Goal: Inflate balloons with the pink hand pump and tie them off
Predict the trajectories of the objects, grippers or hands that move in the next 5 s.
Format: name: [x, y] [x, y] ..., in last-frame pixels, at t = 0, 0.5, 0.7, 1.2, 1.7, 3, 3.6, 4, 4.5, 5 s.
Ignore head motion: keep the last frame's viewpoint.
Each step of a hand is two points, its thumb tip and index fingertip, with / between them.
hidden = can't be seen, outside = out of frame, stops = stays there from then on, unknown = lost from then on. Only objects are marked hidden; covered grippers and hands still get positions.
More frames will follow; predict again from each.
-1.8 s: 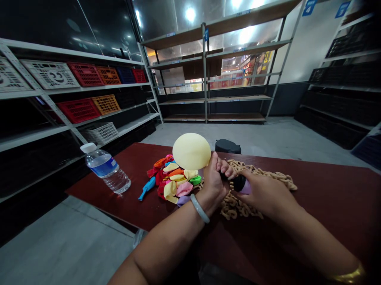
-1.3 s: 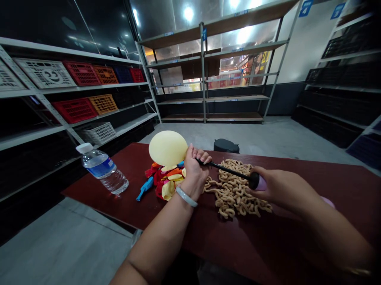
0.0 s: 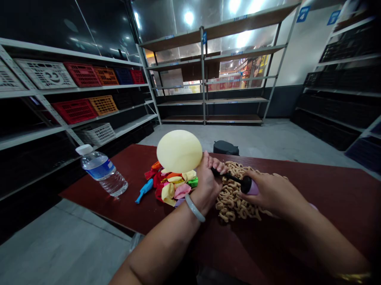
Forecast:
pale yellow balloon: [179, 151] [178, 149] [158, 148] [185, 153] [166, 152] [166, 150] [180, 152] [159, 149] [180, 153] [147, 164]
pink hand pump: [255, 188] [251, 186] [261, 183] [248, 189] [263, 191] [265, 190] [246, 189] [262, 186] [245, 187] [267, 231]
left hand: [208, 150]/[211, 167] [207, 147]/[209, 164] [189, 142]/[190, 157] [219, 153]/[220, 170] [193, 146]/[194, 159] [193, 146]/[195, 159] [213, 152]/[218, 171] [191, 143]/[192, 159] [212, 152]/[218, 170] [191, 163]/[193, 187]
right hand: [241, 192]/[243, 176] [238, 191]/[241, 176] [248, 189]/[247, 171] [236, 191]/[242, 182] [247, 196]/[247, 185] [250, 195]/[250, 180] [234, 192]/[235, 179] [251, 189]/[249, 173] [235, 187]/[237, 178] [250, 230]/[252, 214]

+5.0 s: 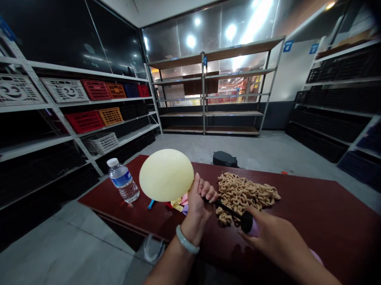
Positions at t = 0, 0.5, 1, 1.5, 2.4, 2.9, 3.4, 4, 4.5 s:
pale yellow balloon: [167, 175] [175, 198] [156, 187] [160, 208] [163, 202] [145, 188] [169, 202] [141, 194] [157, 211]
pink hand pump: [255, 227] [252, 244] [277, 259] [253, 249] [252, 247] [264, 255] [250, 247] [271, 260] [251, 247]
left hand: [199, 174]/[200, 193] [208, 197]/[212, 216] [193, 188]/[193, 208] [203, 201]/[208, 222] [204, 199]/[208, 220] [187, 191]/[184, 210] [207, 199]/[212, 219] [185, 190]/[183, 209] [205, 201]/[211, 224]
right hand: [243, 226]/[245, 215] [239, 239]/[240, 227] [260, 258]/[257, 238] [234, 245]/[235, 227] [236, 244]/[238, 229] [250, 257]/[247, 237] [236, 243]/[239, 230] [258, 262]/[257, 239] [230, 251]/[228, 220]

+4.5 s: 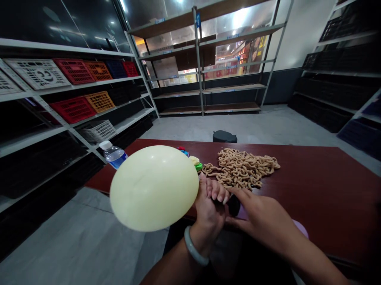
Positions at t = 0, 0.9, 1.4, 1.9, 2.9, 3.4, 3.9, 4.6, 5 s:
pale yellow balloon: [154, 188] [172, 163] [236, 153] [246, 142] [176, 148] [175, 138] [192, 131] [215, 132] [228, 132]
pink hand pump: [249, 211] [322, 175] [321, 189] stops
piece of tan string: hidden hidden hidden hidden [198, 168] [209, 149] [210, 156] [193, 151] [221, 160]
right hand: [229, 215]/[227, 190] [303, 166]/[313, 166] [227, 187]/[226, 171] [231, 174]/[228, 178] [203, 168]/[204, 169] [213, 148]/[215, 150] [214, 154]/[214, 158] [190, 142]/[188, 138] [224, 160]/[229, 168]

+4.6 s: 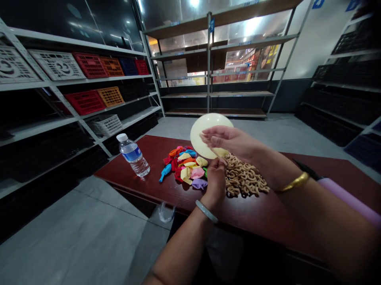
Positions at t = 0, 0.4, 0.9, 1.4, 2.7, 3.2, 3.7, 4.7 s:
pale yellow balloon: [230, 133] [243, 134] [254, 128] hidden [238, 138] [240, 136] [226, 140] [227, 141]
piece of tan string: [211, 148] [234, 161] [237, 161] hidden [245, 168] [242, 170] [238, 182] [253, 166]
right hand: [210, 139]/[207, 136] [237, 161]/[241, 169] [233, 165]/[232, 165] [232, 167]/[231, 169] [251, 168]/[252, 169] [247, 171]/[247, 173] [240, 174]/[241, 170] [259, 156]/[259, 159]

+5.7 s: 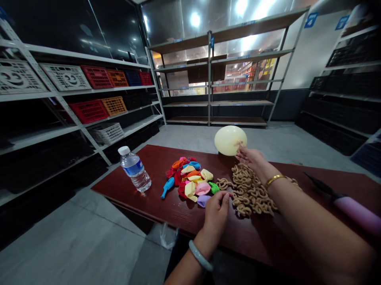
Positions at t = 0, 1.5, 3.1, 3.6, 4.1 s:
pink hand pump: [351, 208] [351, 208] hidden hidden [277, 244]
pale yellow balloon: [207, 175] [213, 172] [220, 187] [214, 186] [216, 187]
green balloon: [214, 188] [206, 175] [191, 174] stops
left hand: [228, 194]/[233, 197] [210, 185]/[208, 181] [222, 186]/[223, 183] [218, 183]/[220, 178] [223, 186]/[223, 181]
right hand: [240, 144]/[237, 146] [219, 165]/[218, 165] unknown

